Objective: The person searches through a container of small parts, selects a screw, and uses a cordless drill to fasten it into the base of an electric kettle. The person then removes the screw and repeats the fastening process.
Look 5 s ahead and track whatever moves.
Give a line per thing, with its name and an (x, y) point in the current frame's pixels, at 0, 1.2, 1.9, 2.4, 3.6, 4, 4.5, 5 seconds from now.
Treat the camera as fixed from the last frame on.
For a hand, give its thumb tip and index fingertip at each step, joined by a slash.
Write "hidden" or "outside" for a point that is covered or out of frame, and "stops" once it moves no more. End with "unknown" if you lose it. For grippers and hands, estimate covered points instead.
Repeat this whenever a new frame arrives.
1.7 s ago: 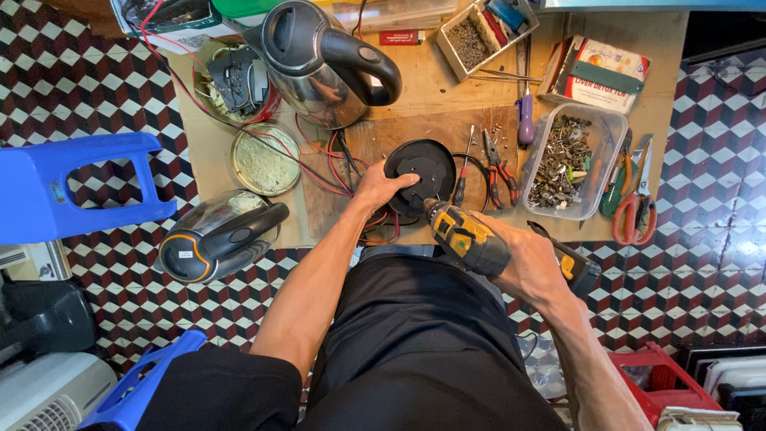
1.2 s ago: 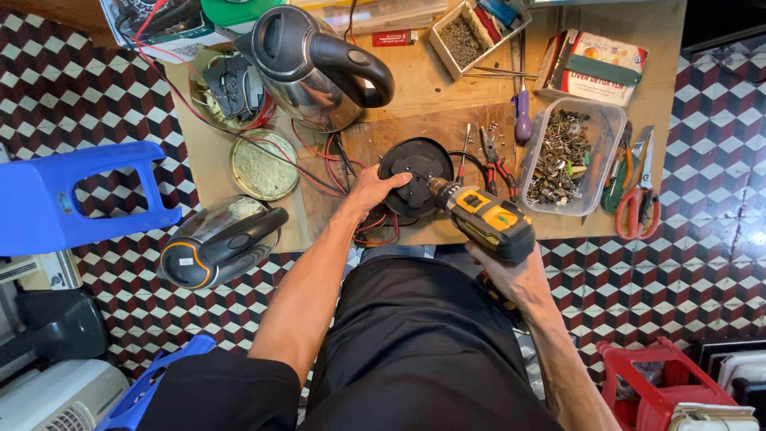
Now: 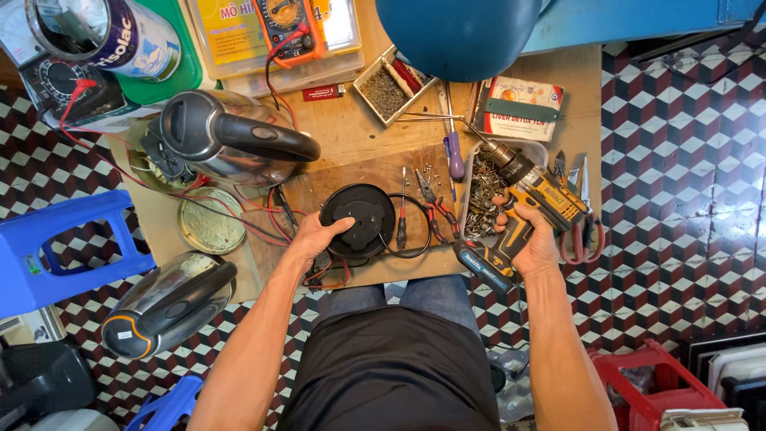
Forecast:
left hand: (351, 222)/(348, 214) (354, 216)/(345, 206) (348, 208)/(338, 200) (346, 204)/(335, 200) stops
right hand: (519, 207)/(511, 192) (421, 189)/(434, 183) (437, 198)/(437, 193) (432, 203)/(441, 197) (428, 178)/(432, 179) (417, 176)/(422, 175) (425, 180)/(424, 183) (426, 180)/(423, 178)

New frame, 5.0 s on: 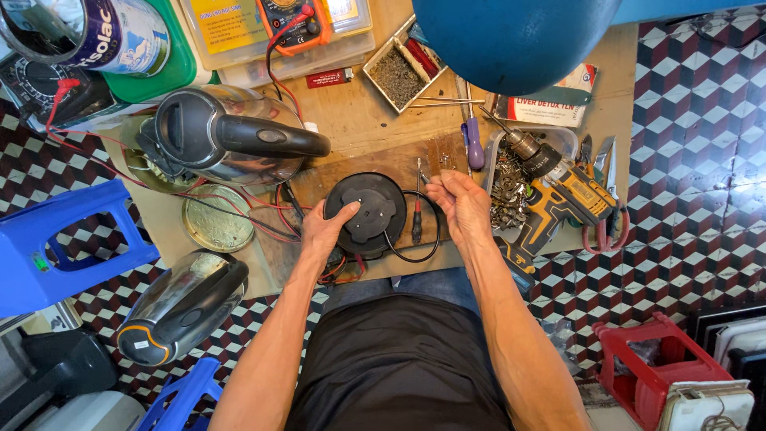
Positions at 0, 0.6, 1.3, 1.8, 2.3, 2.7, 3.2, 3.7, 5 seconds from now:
yellow and black cordless drill: (576, 193) (576, 193) (576, 193) (599, 215) (518, 271) (449, 272) (446, 263) (430, 256) (440, 271)
left hand: (355, 206)/(347, 200) (355, 212)/(350, 202) (355, 217)/(357, 211) (365, 220)/(366, 209) stops
right hand: (446, 175)/(442, 171) (439, 176)/(434, 177) (559, 225)/(559, 222) (551, 219)/(557, 216) (480, 285)/(489, 267) (427, 287)/(438, 279) (425, 279)/(432, 273) (411, 281)/(417, 271) (416, 286)/(426, 285)

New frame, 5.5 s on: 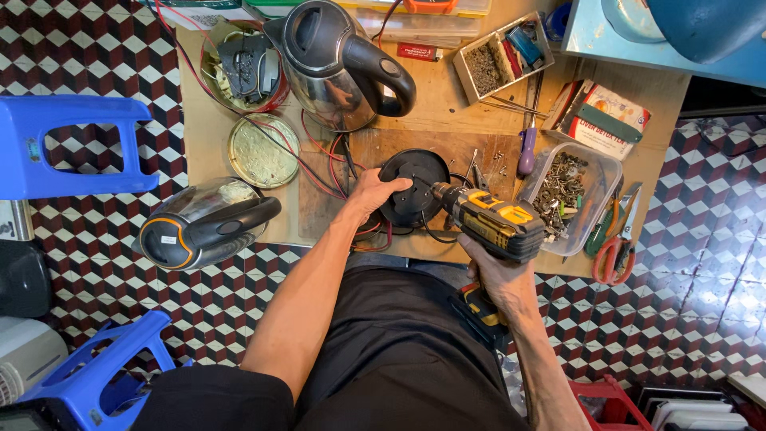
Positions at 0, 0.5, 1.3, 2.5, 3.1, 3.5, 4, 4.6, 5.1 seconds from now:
yellow and black cordless drill: (496, 223) (496, 218) (518, 227) (602, 272) (594, 268) (584, 265) (580, 260) (606, 268) (624, 270)
left hand: (407, 183)/(404, 179) (408, 184)/(404, 179) (406, 182)/(385, 150) (462, 150)/(463, 145) (442, 163)/(435, 159) (459, 153)/(454, 147) (441, 167)/(444, 168) (455, 159)/(465, 159) (478, 167)/(474, 169)
right hand: (462, 240)/(465, 242) (461, 237)/(466, 239) (478, 240)/(481, 244) (560, 268)/(561, 259) (551, 268)/(545, 261) (544, 268)/(535, 260) (539, 265)/(533, 251) (559, 268)/(558, 252) (581, 266)/(581, 251)

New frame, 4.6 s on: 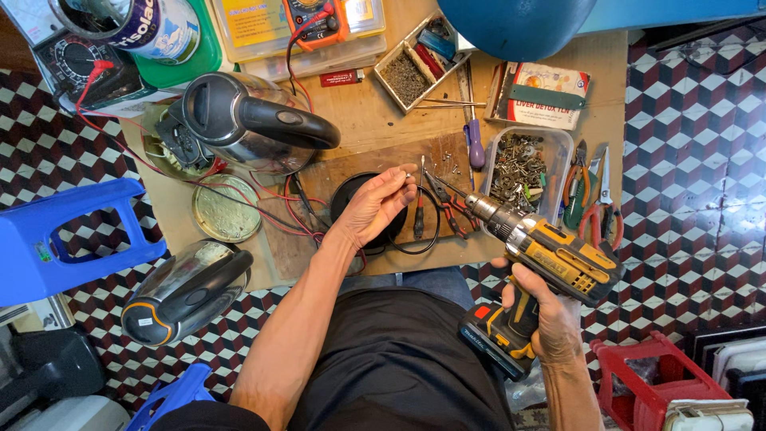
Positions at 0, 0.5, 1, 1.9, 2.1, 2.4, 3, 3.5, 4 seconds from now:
yellow and black cordless drill: (566, 259) (589, 253) (596, 245) (593, 248) (589, 252) (583, 252) (584, 258) (587, 261) (592, 256)
small silver screw: hidden hidden hidden (445, 169) (434, 176) (405, 167) (422, 151) (431, 160) (426, 156)
left hand: (400, 175)/(413, 169) (435, 168)/(433, 170) (453, 162)/(450, 157) (435, 167)/(439, 166) (423, 176)/(434, 170) (395, 164)/(405, 156) (415, 158)/(425, 139) (428, 167)/(427, 132) (412, 159)/(426, 150)
right hand: (519, 268)/(518, 249) (543, 259)/(543, 241) (552, 249)/(552, 235) (546, 254)/(545, 237) (543, 258)/(542, 241) (538, 261)/(538, 243) (539, 266)/(539, 244) (541, 270)/(543, 244) (546, 269)/(544, 238)

